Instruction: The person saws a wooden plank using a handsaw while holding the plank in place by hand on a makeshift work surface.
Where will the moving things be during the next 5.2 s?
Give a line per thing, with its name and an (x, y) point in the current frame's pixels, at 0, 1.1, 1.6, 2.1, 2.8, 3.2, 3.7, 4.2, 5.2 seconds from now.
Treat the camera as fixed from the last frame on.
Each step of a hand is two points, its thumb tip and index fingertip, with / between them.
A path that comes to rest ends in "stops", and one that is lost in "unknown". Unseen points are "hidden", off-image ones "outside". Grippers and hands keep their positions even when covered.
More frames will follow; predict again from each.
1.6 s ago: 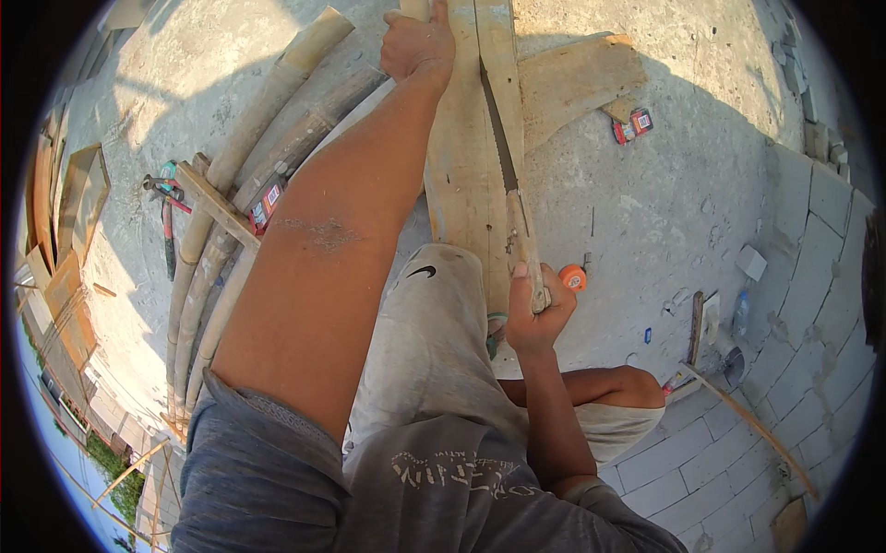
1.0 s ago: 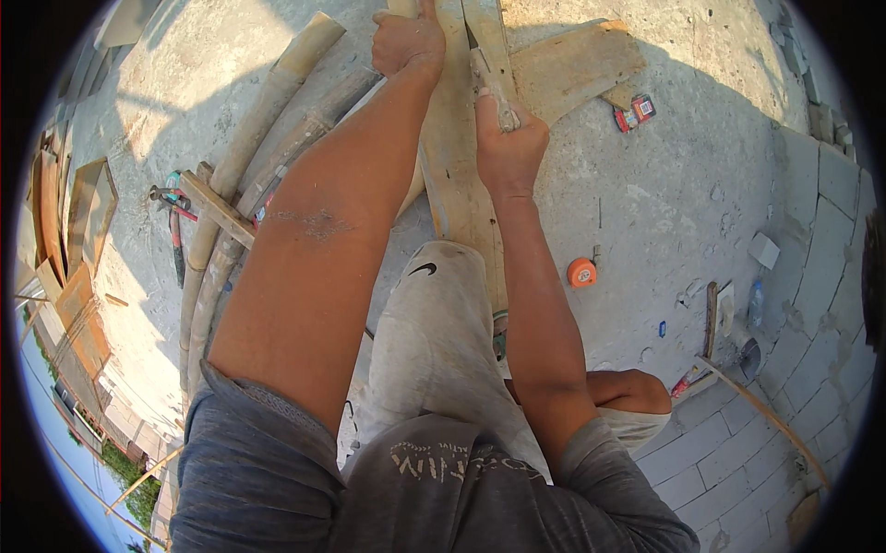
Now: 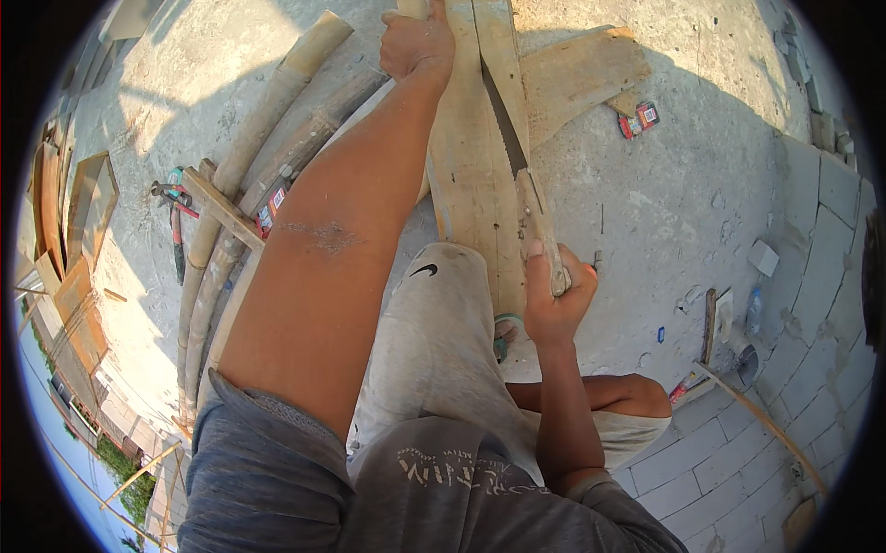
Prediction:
handsaw with wooden handle: (522, 173) (507, 93) (522, 192) (521, 180) (520, 202) (515, 194) (525, 216) (515, 140) (499, 98)
left hand: outside/(395, 26) outside/(410, 18) (446, 15)/(399, 36) (454, 16)/(407, 35) (453, 18)/(406, 35) (445, 15)/(395, 32) (448, 28)/(383, 38) (459, 20)/(395, 28) (451, 26)/(398, 31)
right hand: (533, 246)/(529, 262) (508, 141)/(501, 155) (529, 247)/(521, 267) (527, 248)/(526, 271) (529, 265)/(522, 280) (523, 259)/(518, 272) (530, 267)/(520, 280) (518, 195)/(516, 214) (503, 146)/(497, 158)

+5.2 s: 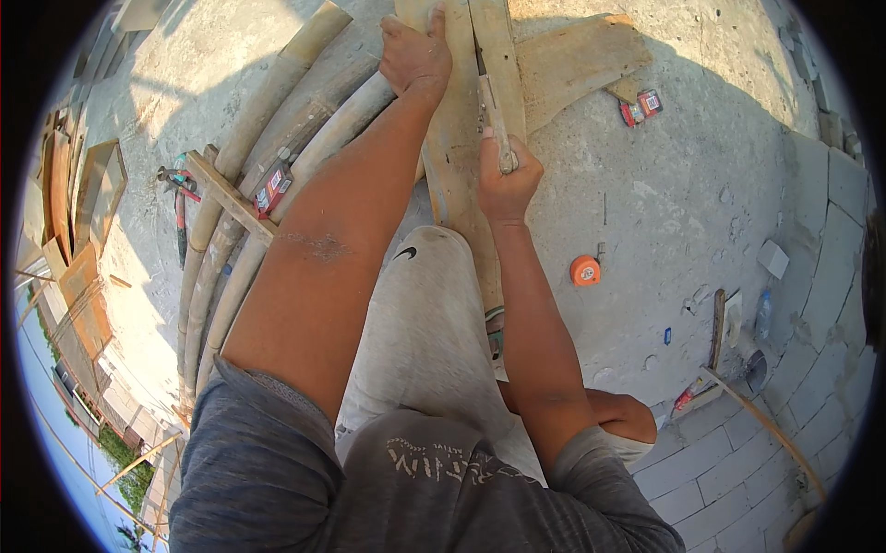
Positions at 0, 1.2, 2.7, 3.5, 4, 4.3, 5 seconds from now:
handsaw with wooden handle: (485, 82) (500, 107) (505, 227) (507, 240) (500, 160) (509, 239) (500, 174)
left hand: (438, 16)/(389, 24) (452, 77)/(422, 43) (431, 86)/(398, 53) (430, 81)/(395, 49) unknown
right hand: (489, 129)/(484, 142) (508, 165)/(504, 192) (511, 284)/(509, 304) (515, 275)/(508, 295) (503, 236)/(501, 251) (514, 287)/(517, 313) (509, 232)/(505, 253)

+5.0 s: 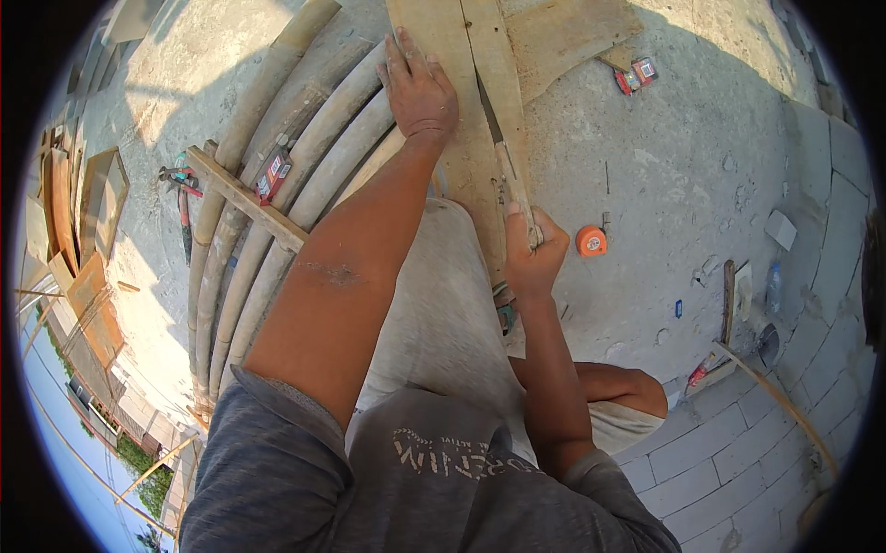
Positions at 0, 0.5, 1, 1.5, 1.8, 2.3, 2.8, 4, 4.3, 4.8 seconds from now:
handsaw with wooden handle: (500, 144) (515, 226) (511, 215) (509, 135) (523, 229) (510, 184) (492, 118) (498, 112) (489, 118) (434, 60)
long wooden plank: (460, 41) (455, 40) (453, 41) (477, 36) (459, 36) (470, 35) (464, 38) (454, 46) (455, 33) (392, 29)
left hand: (435, 55)/(401, 26) (426, 54)/(393, 26) (432, 52)/(398, 23) (444, 47)/(412, 17) (430, 54)/(397, 25) (443, 46)/(411, 17) (434, 54)/(403, 25) (448, 184)/(429, 179) (444, 185)/(448, 193) (437, 133)/(441, 134)
right hand: (512, 201)/(509, 223) (516, 269)/(519, 291) (519, 259)/(518, 279) (517, 209)/(518, 232) (529, 272)/(524, 292) (518, 251)/(519, 272) (497, 177)/(499, 201) (494, 189)/(515, 165) (481, 192)/(499, 172) (465, 135)/(485, 113)

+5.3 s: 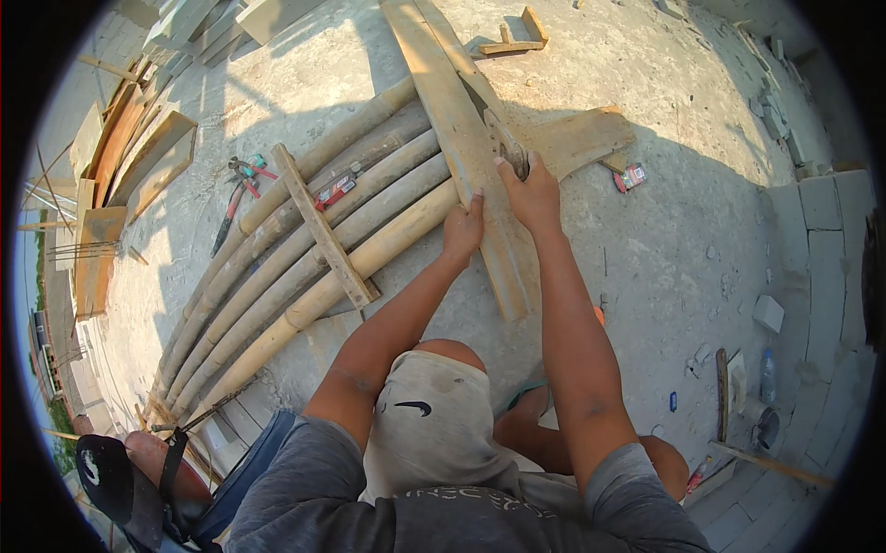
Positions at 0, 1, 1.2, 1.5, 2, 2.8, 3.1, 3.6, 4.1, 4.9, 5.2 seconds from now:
handsaw with wooden handle: (490, 115) (506, 141) (519, 153) (515, 164) (538, 201) (508, 163) (496, 127) (507, 163) (538, 211) (531, 195) (501, 132)
long wooden plank: (458, 111) (463, 117) (465, 114) (464, 118) (467, 118) (463, 119) (471, 117) (464, 117) (468, 115) (470, 118) (476, 115)
left hand: (478, 187)/(479, 212) (458, 148)/(436, 124) (463, 152)/(442, 128) (469, 153)/(444, 129) (470, 152)/(445, 129) (465, 154)/(439, 131) (471, 151)/(446, 128) (470, 150)/(444, 127) (469, 150)/(443, 127) (469, 150)/(443, 128) (476, 147)/(450, 125)
right hand: (496, 160)/(520, 158) (524, 174)/(533, 201) (540, 185)/(550, 215) (536, 193)/(546, 221) (550, 229)/(561, 256) (526, 192)/(538, 218) (517, 169)/(529, 190) (527, 192)/(540, 219) (549, 237)/(560, 264) (545, 219)/(555, 245) (519, 159)/(530, 182)

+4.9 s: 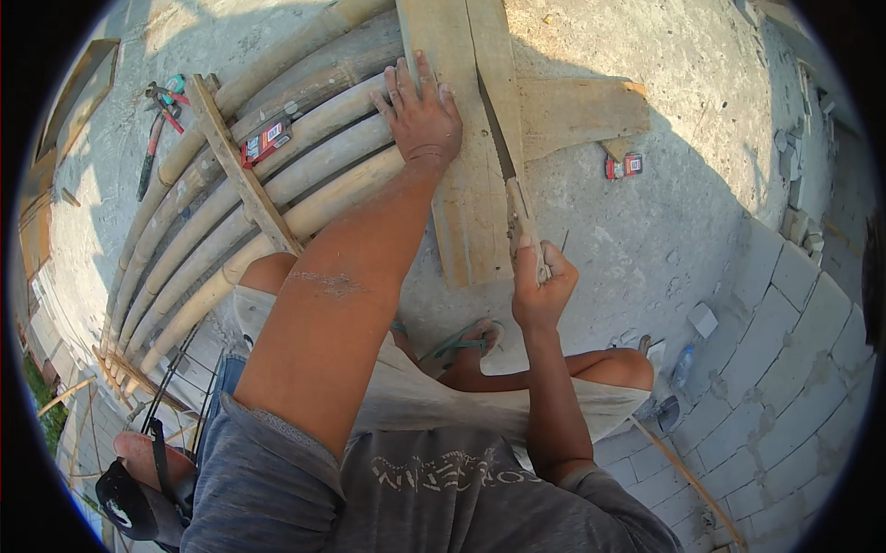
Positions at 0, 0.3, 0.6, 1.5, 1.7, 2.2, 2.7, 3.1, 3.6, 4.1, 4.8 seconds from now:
handsaw with wooden handle: (511, 181) (496, 84) (509, 129) (498, 64) (485, 70) (499, 71) (506, 95) (515, 130) (509, 83) (502, 90) (517, 163)
long wooden plank: (458, 44) (468, 41) (474, 43) (463, 21) (454, 14) (465, 22) (468, 34) (471, 44) stops
left hand: (447, 84)/(418, 50) (456, 82)/(429, 47) (456, 82)/(429, 47) (442, 39)/(413, 10) (440, 46)/(411, 16) (457, 77)/(434, 43) unknown
right hand: (518, 219)/(520, 250) (509, 125)/(513, 158) (516, 191)/(523, 225) (508, 102)/(504, 124) (496, 106)/(491, 116) (509, 113)/(501, 135) (524, 157)/(521, 181) (525, 188)/(527, 219) (524, 145)/(520, 175) (518, 151)/(518, 180) (524, 219)/(530, 249)

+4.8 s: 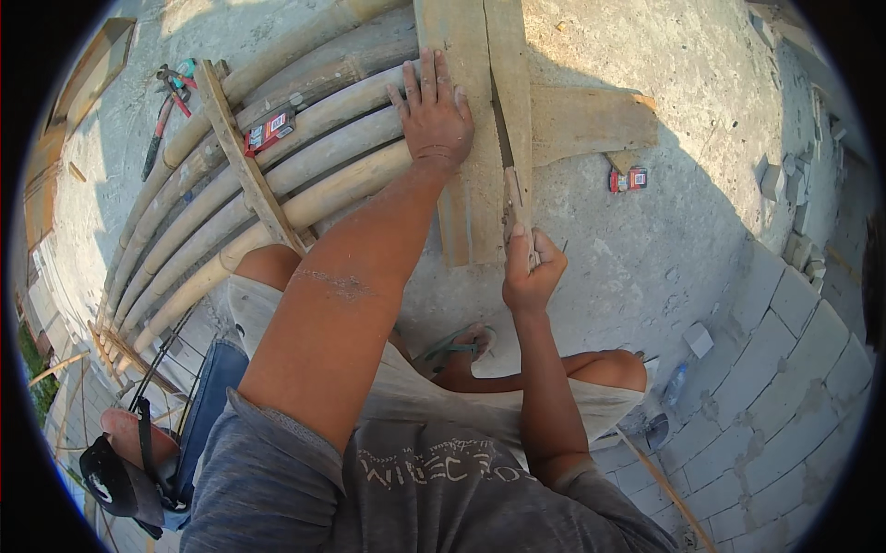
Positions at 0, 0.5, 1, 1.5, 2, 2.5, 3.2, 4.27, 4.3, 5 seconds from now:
handsaw with wooden handle: (509, 169) (504, 94) (505, 115) (492, 98) (486, 41) (491, 54) (523, 172) (504, 92) (511, 120) (510, 95)
long wooden plank: (475, 50) (474, 52) (474, 55) (465, 35) (456, 15) (463, 32) hidden (470, 49) (467, 50) (478, 47)
right hand: (513, 225)/(518, 255) (513, 154)/(514, 188) (515, 173)/(516, 203) (501, 146)/(503, 176) (500, 72)/(499, 93) (502, 102)/(498, 129) (533, 214)/(534, 245) (528, 168)/(531, 202) (532, 189)/(535, 223) (522, 152)/(523, 180)

